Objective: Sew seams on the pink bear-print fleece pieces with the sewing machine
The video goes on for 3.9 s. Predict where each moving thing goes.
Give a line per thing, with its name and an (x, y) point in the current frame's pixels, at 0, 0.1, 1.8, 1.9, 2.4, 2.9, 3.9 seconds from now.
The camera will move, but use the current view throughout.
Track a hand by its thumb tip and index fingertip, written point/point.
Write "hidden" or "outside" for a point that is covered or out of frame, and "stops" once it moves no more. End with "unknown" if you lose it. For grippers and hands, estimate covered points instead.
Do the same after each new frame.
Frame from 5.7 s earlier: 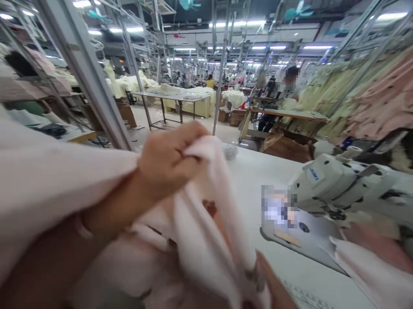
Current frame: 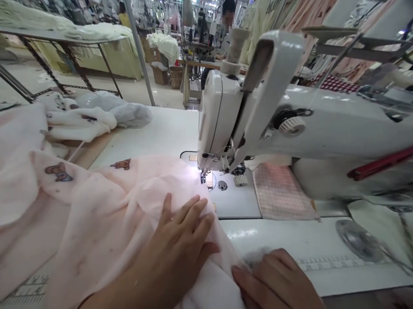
pink bear-print fleece garment: (119, 219) (120, 219) (94, 177) (95, 172) (93, 180) (36, 209) outside
left hand: (214, 239)/(214, 218) (213, 238)/(213, 217) (194, 179)/(198, 156) (194, 174)/(198, 152) (191, 175)/(188, 153) (184, 168)/(182, 173) outside

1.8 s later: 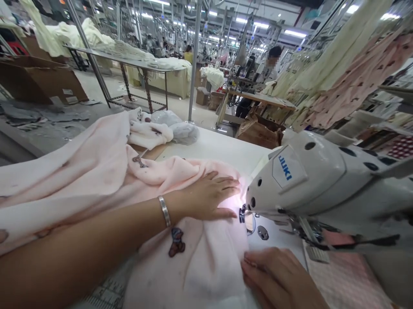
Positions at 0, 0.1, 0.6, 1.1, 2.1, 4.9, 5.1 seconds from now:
pink bear-print fleece garment: (152, 185) (153, 180) (150, 187) (110, 203) (34, 238) (106, 225) (110, 225)
left hand: (237, 217)/(243, 190) (237, 209)/(242, 186) (234, 211)/(233, 184) (232, 203)/(228, 206) unknown
right hand: (258, 269)/(244, 265) (254, 259)/(241, 252) (258, 277)/(256, 279) outside/(262, 276) outside unknown

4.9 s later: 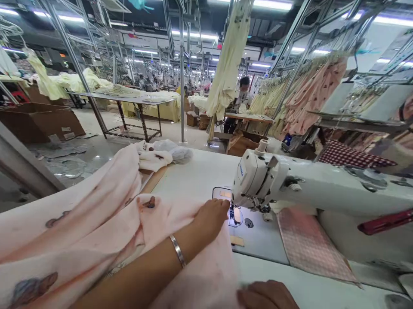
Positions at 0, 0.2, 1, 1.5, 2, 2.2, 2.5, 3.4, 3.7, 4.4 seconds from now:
pink bear-print fleece garment: (132, 232) (138, 229) (156, 211) (158, 221) (158, 224) (158, 221) (162, 216) (147, 232) (142, 238) (136, 240)
left hand: (225, 218)/(226, 216) (233, 246)/(231, 228) (239, 238)/(231, 233) (237, 300)/(244, 301) (241, 297)/(241, 302) (240, 291)/(242, 293) (238, 274)/(237, 266) unknown

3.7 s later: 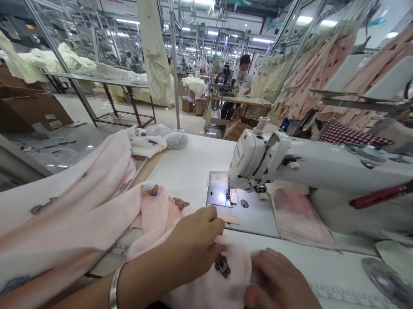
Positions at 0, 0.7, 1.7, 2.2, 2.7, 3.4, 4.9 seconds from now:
pink bear-print fleece garment: (139, 219) (131, 221) (134, 220) (135, 214) (136, 220) (132, 217) (137, 208)
left hand: (219, 240)/(217, 237) (244, 249)/(239, 252) (241, 250)/(237, 255) (232, 218)/(224, 223) (248, 231)/(230, 238) (234, 256)/(225, 242) (214, 196)/(216, 199)
right hand: (237, 290)/(254, 286) (285, 268)/(248, 298) (246, 301)/outside unknown

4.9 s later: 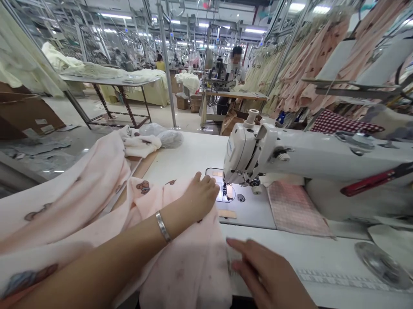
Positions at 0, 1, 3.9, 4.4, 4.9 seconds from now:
pink bear-print fleece garment: (132, 210) (137, 216) (120, 225) (120, 230) (120, 232)
left hand: (210, 193)/(212, 196) (217, 230)/(224, 220) (217, 222)/(216, 210) (218, 227)/(222, 206) (221, 245)/(222, 227)
right hand: (240, 264)/(228, 245) (232, 226)/(225, 224) unknown

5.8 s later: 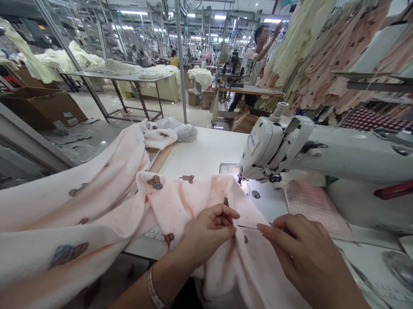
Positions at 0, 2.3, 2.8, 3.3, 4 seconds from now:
pink bear-print fleece garment: (145, 210) hidden (111, 215) (131, 223) (127, 223)
thin metal pick tool: (251, 228) hidden hidden (257, 240) (240, 228)

